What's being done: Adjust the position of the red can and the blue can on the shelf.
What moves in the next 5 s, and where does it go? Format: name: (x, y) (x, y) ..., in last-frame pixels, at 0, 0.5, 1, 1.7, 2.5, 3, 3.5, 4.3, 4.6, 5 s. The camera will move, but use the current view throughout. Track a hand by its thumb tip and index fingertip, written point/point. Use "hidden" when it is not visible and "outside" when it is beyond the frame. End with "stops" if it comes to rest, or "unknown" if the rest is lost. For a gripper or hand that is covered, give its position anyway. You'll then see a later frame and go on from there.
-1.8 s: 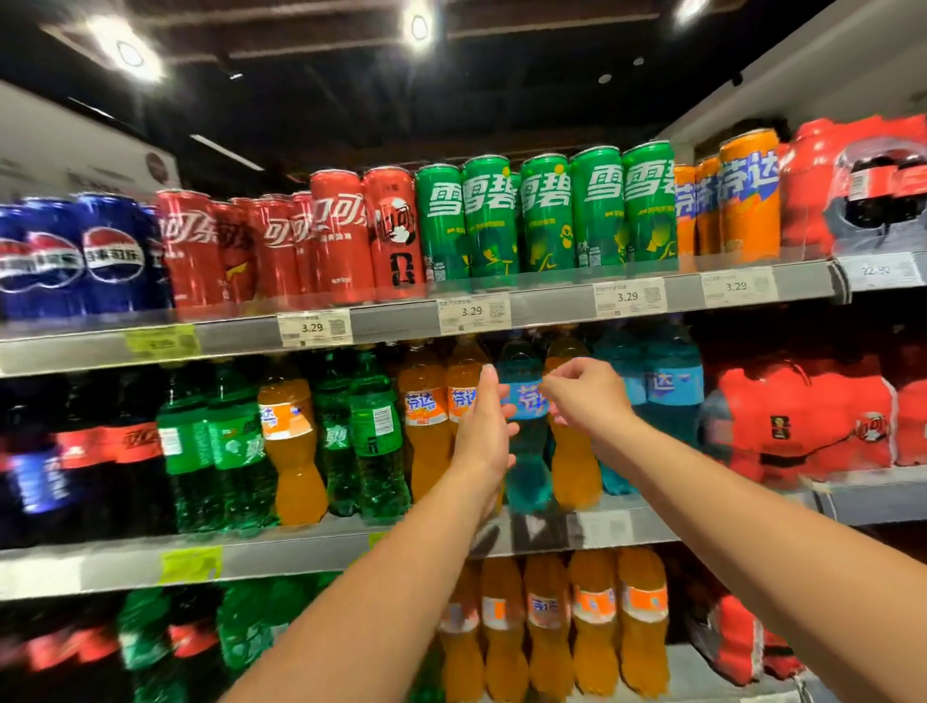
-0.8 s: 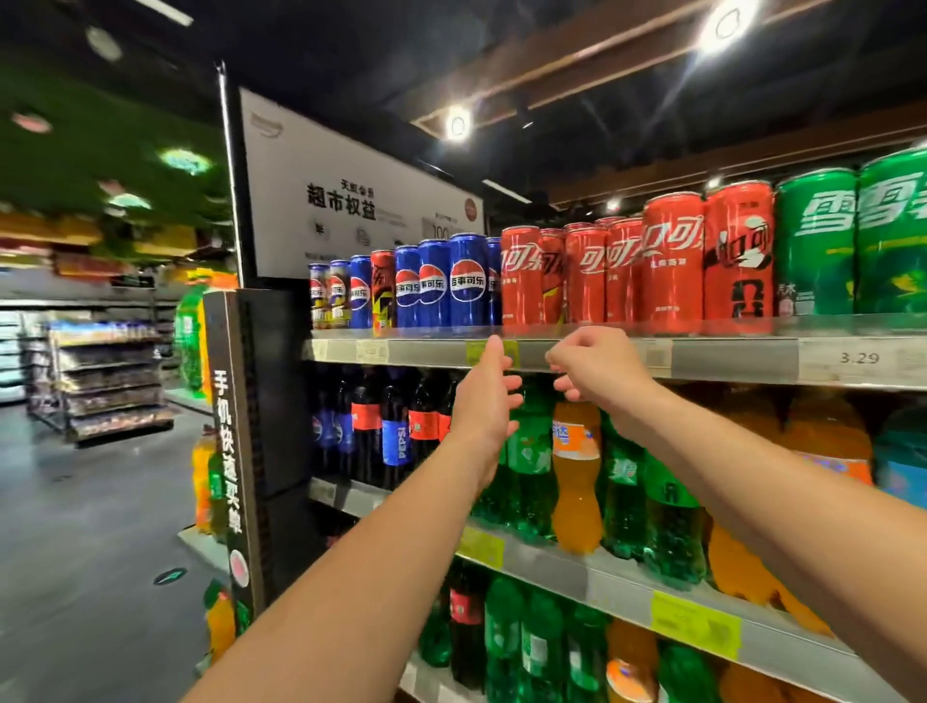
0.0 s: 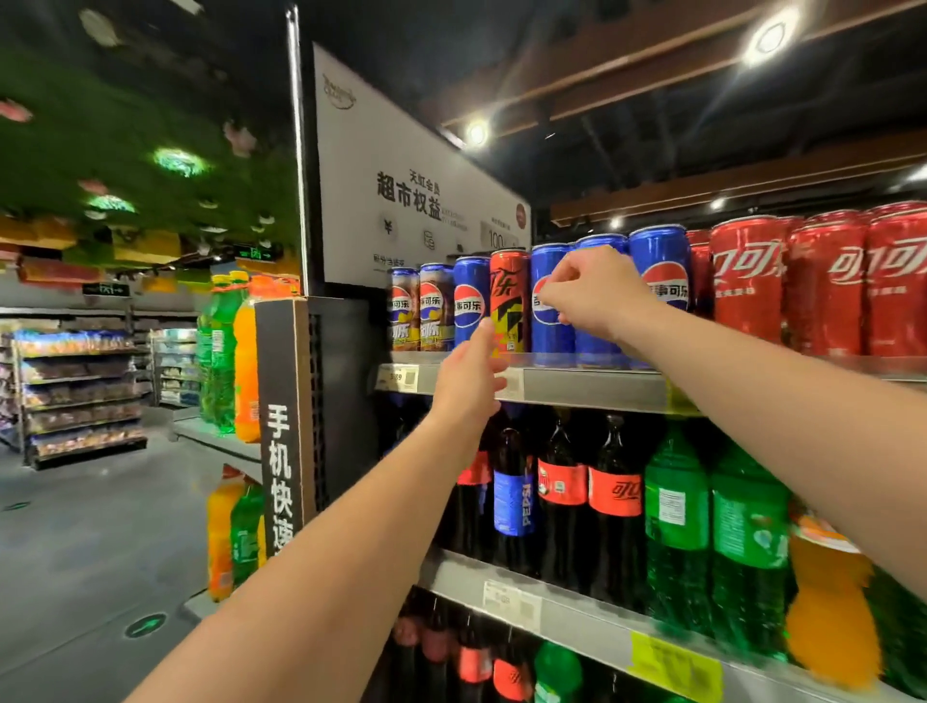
red cola can with yellow and black pattern: (508, 302) (508, 302) (504, 310) (508, 309) (489, 273) (471, 282) (519, 283) (855, 274) outside outside
left hand: (488, 319)/(505, 339) (434, 310)/(445, 327) (437, 290)/(445, 304) (449, 291)/(458, 298) (446, 284)/(455, 289) (487, 287)/(479, 268) (548, 290)/(528, 268) outside/(844, 247) (924, 301)/(900, 270) (822, 244)/(873, 268)
right hand: (540, 287)/(539, 294) (472, 252)/(481, 250) (466, 270)/(496, 258) (478, 289)/(505, 260) (453, 244)/(488, 234) (437, 251)/(465, 245) (479, 257)/(517, 248) (792, 261)/(836, 254) (861, 226)/outside (867, 216)/outside

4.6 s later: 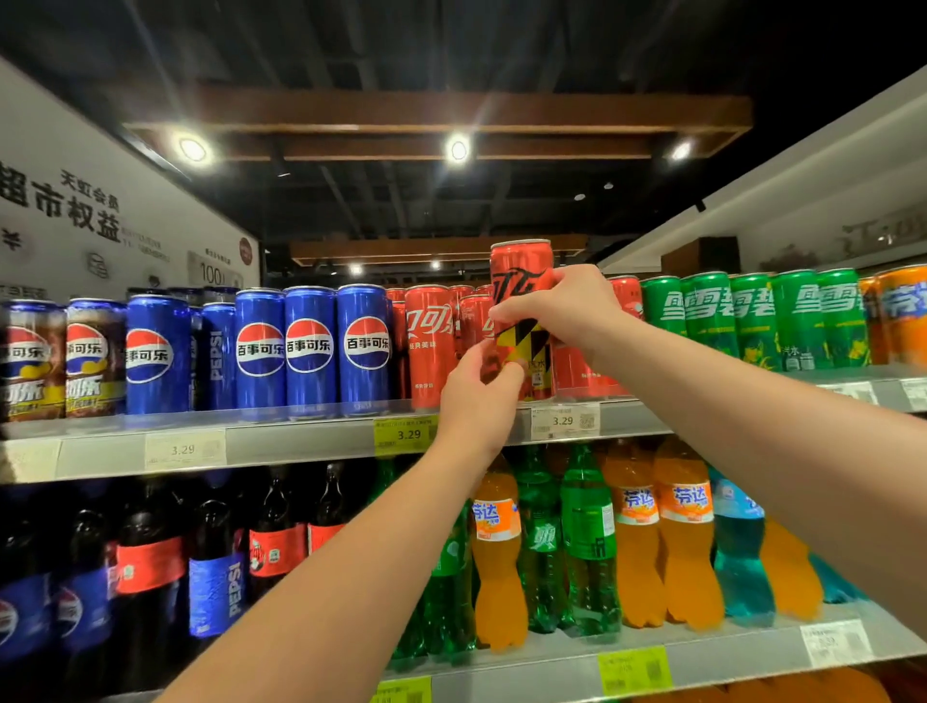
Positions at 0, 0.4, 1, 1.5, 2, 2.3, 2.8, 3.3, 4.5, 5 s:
red cola can with yellow and black pattern: (523, 320) (528, 315) (526, 333) (520, 340) stops
classic red Coca-Cola can: (432, 345) (432, 345) (432, 345) (432, 345) (432, 345) (431, 343) (432, 343) (449, 341) (462, 341) (462, 341)
left hand: (519, 357)/(509, 335) (466, 313)/(500, 331) (469, 304)/(505, 320) (468, 305)/(503, 323) (445, 303)/(476, 318) (373, 304)/(418, 325) (377, 307)/(406, 334) (412, 298)/(432, 337) (159, 328)/(210, 368) (65, 334)/(99, 361)
right hand: (485, 303)/(518, 301) (493, 295)/(525, 292) (492, 318)/(533, 298) (492, 324)/(537, 301) (508, 298)/(529, 283) (428, 331)/(454, 312) (414, 369)/(448, 351) (440, 368)/(472, 343) (214, 370)/(224, 359) (132, 381)/(188, 351)

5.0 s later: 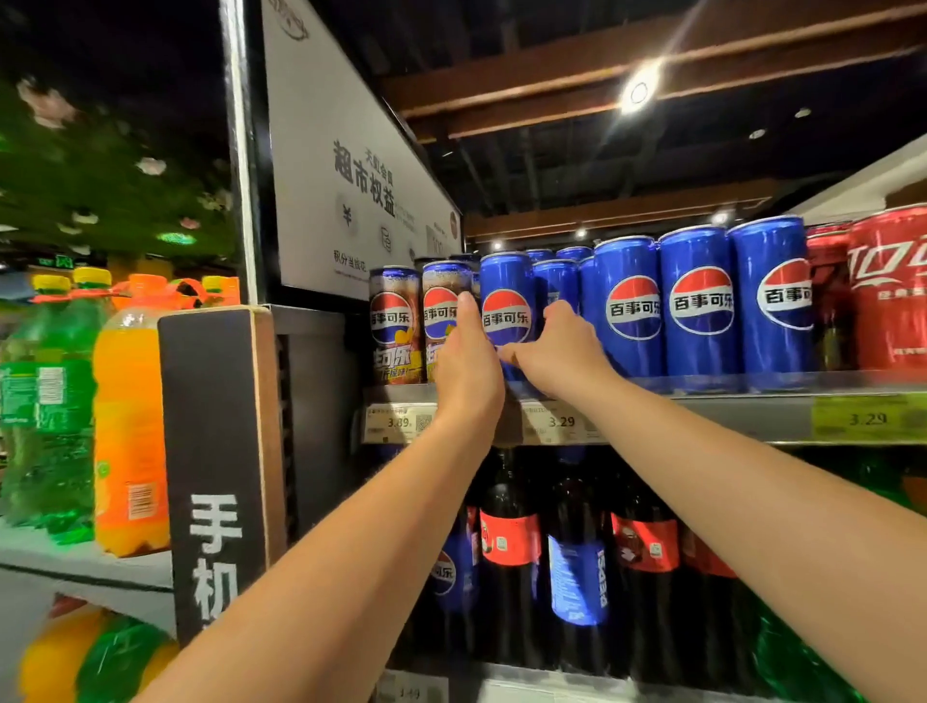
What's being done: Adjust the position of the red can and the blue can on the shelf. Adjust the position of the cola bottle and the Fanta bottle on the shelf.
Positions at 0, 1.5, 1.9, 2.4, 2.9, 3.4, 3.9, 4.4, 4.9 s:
blue Pepsi can: (508, 319) (547, 315) stops
left hand: (465, 295)/(502, 322) (481, 280)/(527, 327) (487, 287)/(525, 330) (475, 348)/(509, 385) (449, 478)/(479, 504) (429, 482)/(457, 499) (435, 482)/(458, 507) (446, 482)/(465, 498) (430, 485)/(465, 510)
right hand: (498, 346)/(535, 315) (534, 331)/(566, 303) (538, 331)/(564, 306) (578, 359)/(573, 368) (532, 516)/(540, 490) (486, 474)/(514, 479) (465, 513)/(514, 487) (465, 542)/(516, 492) (467, 541)/(513, 508)

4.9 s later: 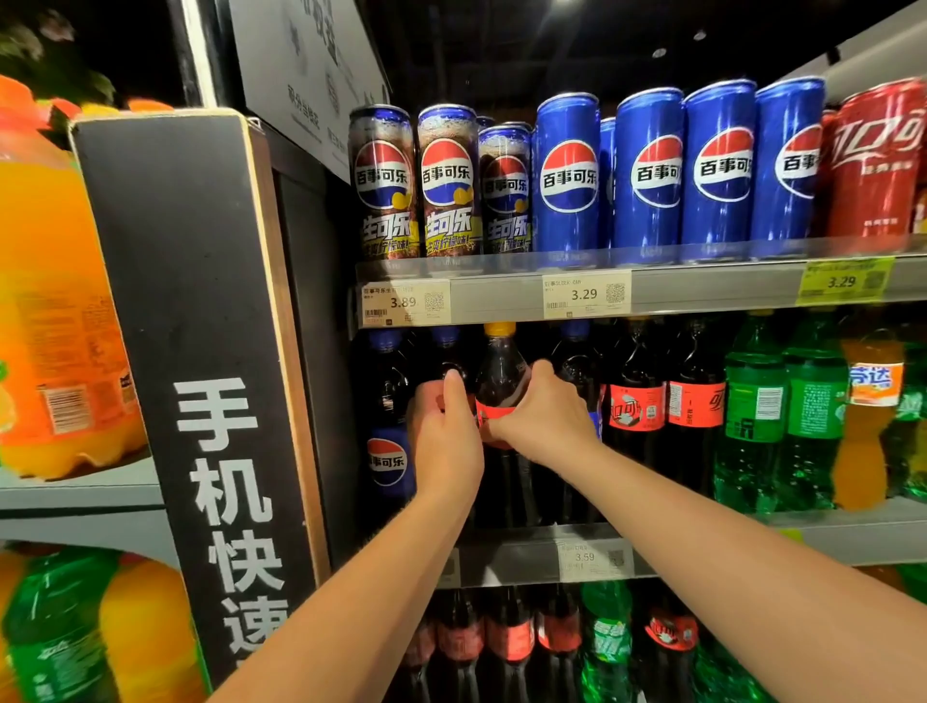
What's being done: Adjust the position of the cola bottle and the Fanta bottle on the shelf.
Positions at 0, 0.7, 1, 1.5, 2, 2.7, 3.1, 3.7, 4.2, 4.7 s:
cola bottle with red label and yellow cap: (503, 438) (503, 426) (502, 425) (507, 421) (507, 455) (576, 491) (706, 511) (784, 495) (781, 483) (774, 481)
left hand: (452, 363)/(472, 393) (440, 377)/(457, 391) (440, 378)/(460, 392) (440, 388)/(459, 392) (459, 400)/(484, 414) (600, 530)/(555, 432) (803, 558)/(685, 432) (874, 528)/(756, 405) (867, 515)/(745, 405) (854, 510)/(740, 407)
right hand: (475, 422)/(517, 388) (471, 409)/(522, 369) (472, 408)/(518, 371) (469, 389)/(512, 363) (472, 428)/(502, 398) (547, 469)/(573, 427) (690, 495)/(689, 439) (913, 375)/(910, 393) (870, 329)/(893, 313) (857, 344)/(884, 339)

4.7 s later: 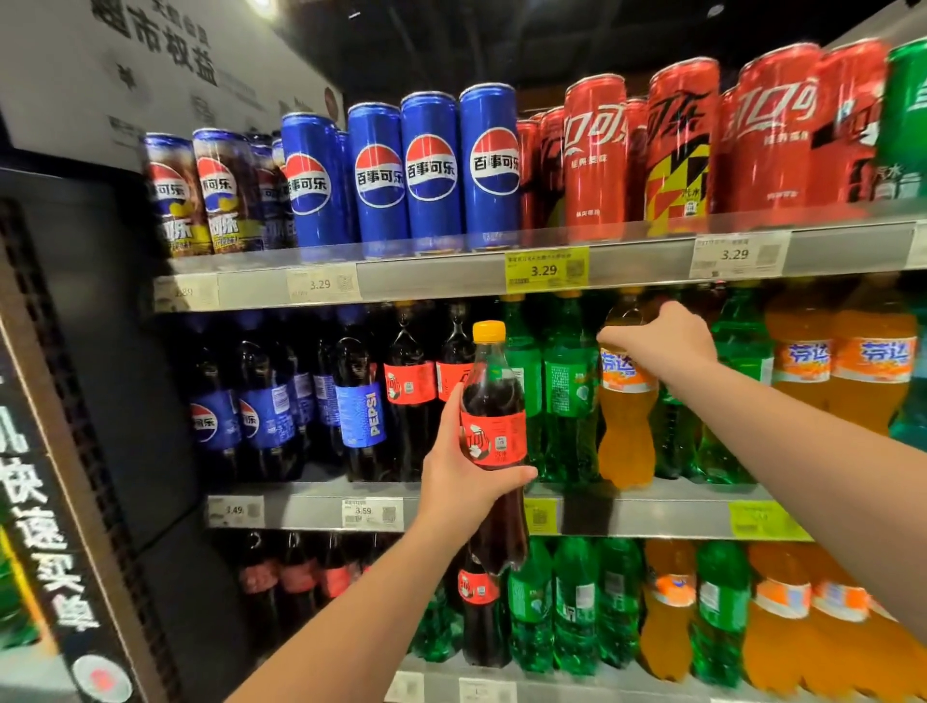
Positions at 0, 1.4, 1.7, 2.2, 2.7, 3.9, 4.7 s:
cola bottle with red label and yellow cap: (495, 451) (541, 447) (543, 451) (550, 451) (515, 472) (478, 520) (779, 552)
orange Fanta bottle: (627, 394) (634, 387) (652, 373) (656, 409) (633, 452) (624, 529) outside
left hand: (537, 478)/(468, 385) (583, 479)/(519, 381) (585, 484)/(520, 387) (596, 483)/(528, 383) (562, 500)/(507, 414) (518, 535)/(498, 494) (867, 571)/(785, 499)
right hand: (598, 328)/(645, 324) (605, 364)/(655, 334) (618, 340)/(658, 327) (621, 379)/(646, 343) (595, 425)/(617, 372) (583, 496)/(634, 425) (913, 550)/outside

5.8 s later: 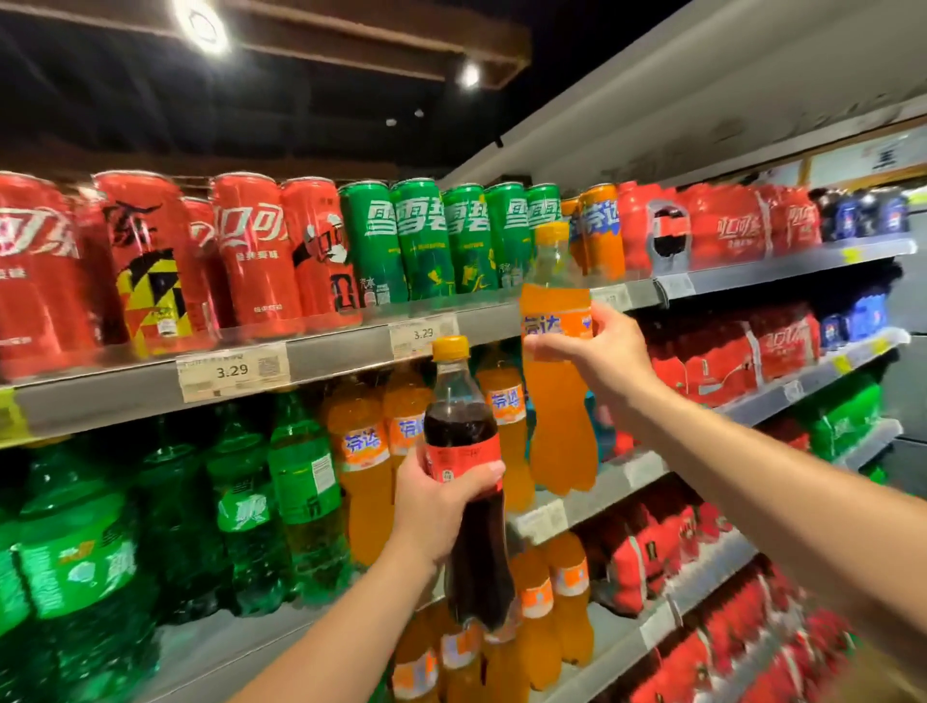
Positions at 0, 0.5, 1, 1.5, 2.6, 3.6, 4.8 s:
cola bottle with red label and yellow cap: (466, 486) (569, 401) (554, 379) (552, 369) (560, 371) (526, 412) (416, 497)
orange Fanta bottle: (558, 359) (630, 184) (600, 169) (577, 190) (567, 211) stops
left hand: (507, 480)/(475, 446) (609, 389)/(563, 371) (592, 363)/(545, 347) (588, 352)/(544, 336) (597, 353)/(549, 341) (566, 393)/(512, 380) (461, 470)/(407, 451)
right hand: (524, 343)/(543, 321) (597, 159)/(616, 164) (574, 140)/(597, 142) (556, 164)/(573, 162) (552, 185)/(579, 167) (563, 264)/(568, 272) (481, 364)/(508, 349)

